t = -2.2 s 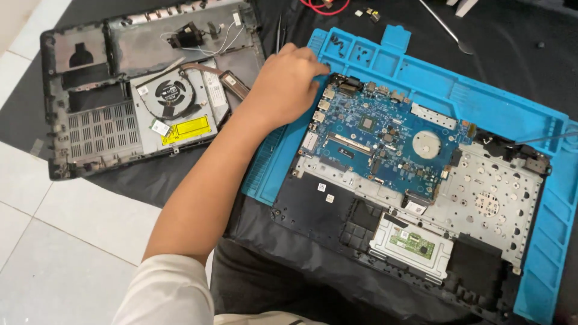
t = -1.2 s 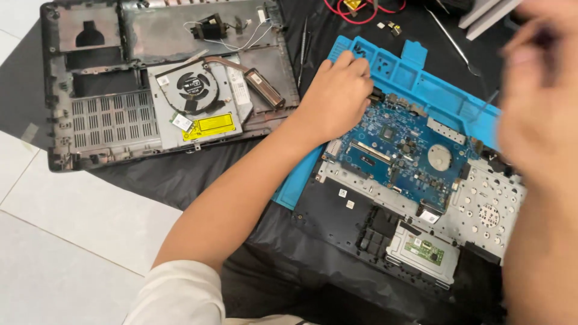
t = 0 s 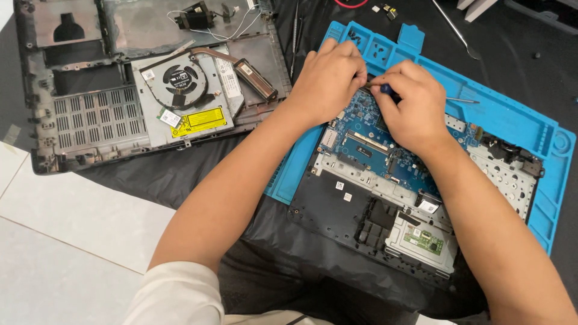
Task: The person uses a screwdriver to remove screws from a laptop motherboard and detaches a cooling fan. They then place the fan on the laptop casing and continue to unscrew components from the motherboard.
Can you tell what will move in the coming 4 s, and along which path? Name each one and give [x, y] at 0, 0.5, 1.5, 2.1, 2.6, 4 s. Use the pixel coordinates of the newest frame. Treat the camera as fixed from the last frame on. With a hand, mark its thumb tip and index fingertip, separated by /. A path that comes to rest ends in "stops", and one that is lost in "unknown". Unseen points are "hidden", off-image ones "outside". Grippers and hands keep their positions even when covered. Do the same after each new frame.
black screwdriver with blue cap: [409, 93] [408, 92] [406, 92] [408, 88] [417, 83] hidden
left hand: [360, 81]/[357, 81] [358, 82]/[359, 79] [353, 93]/[357, 88] [351, 93]/[350, 88] [358, 100]/[371, 79] [361, 104]/[381, 78]
right hand: [374, 92]/[375, 83] [376, 87]/[378, 82] [372, 99]/[371, 90] [370, 90]/[371, 79] [387, 74]/[389, 69] unknown

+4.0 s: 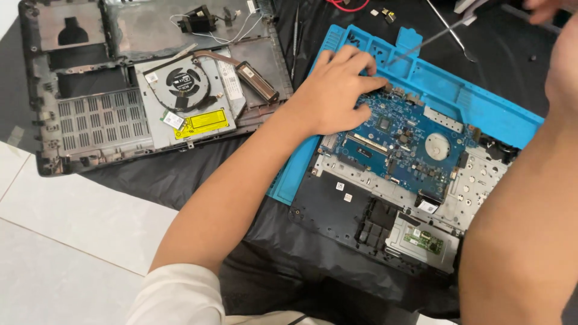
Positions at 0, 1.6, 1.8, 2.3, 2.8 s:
left hand: [362, 109]/[381, 82] [366, 135]/[379, 93] stops

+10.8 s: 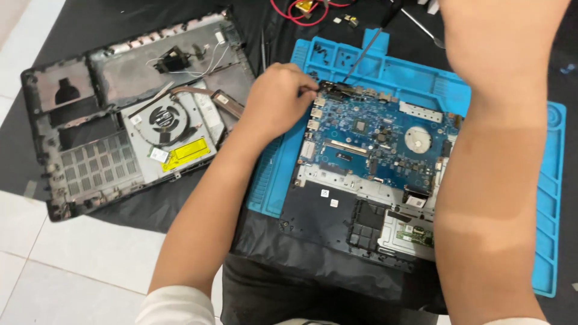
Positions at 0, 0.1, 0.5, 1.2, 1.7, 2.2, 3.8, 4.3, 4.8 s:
black screwdriver with blue cap: hidden [363, 30] [345, 33] [340, 33] [334, 34] [339, 32] [341, 30] [333, 32] [333, 30]
left hand: [311, 94]/[313, 88] [313, 95]/[314, 89] [313, 97]/[314, 87] [311, 96]/[314, 89] [312, 97]/[315, 91] [313, 95]/[315, 90] [330, 64]/[328, 56] [328, 66]/[323, 62] [327, 69]/[319, 67]

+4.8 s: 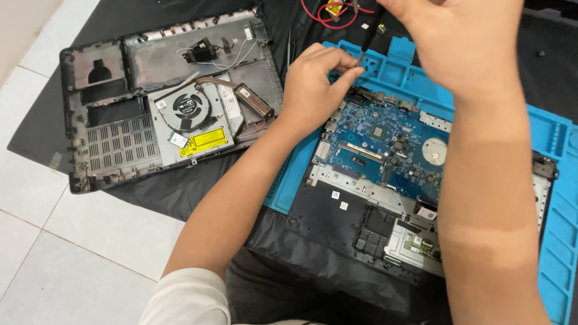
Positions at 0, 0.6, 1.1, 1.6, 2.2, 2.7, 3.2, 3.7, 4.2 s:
black screwdriver with blue cap: [372, 30] [373, 28] [367, 30] [369, 39] [364, 43] [370, 40] [370, 39] [375, 40] hidden
left hand: [359, 70]/[351, 68] [356, 69]/[356, 61] [357, 73]/[356, 63] [359, 75]/[348, 74] [360, 79]/[347, 78] [362, 78]/[350, 77] [360, 79]/[348, 77] [341, 91]/[347, 82] [340, 96]/[342, 89]

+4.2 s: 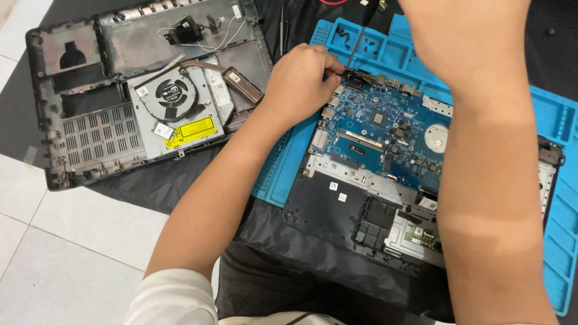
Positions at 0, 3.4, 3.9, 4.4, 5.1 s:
black screwdriver with blue cap: hidden hidden hidden [567, 104] [549, 111]
left hand: [336, 79]/[339, 72] [356, 84]/[365, 76] [361, 94]/[366, 84] [364, 90]/[365, 82] [364, 85]/[363, 78]

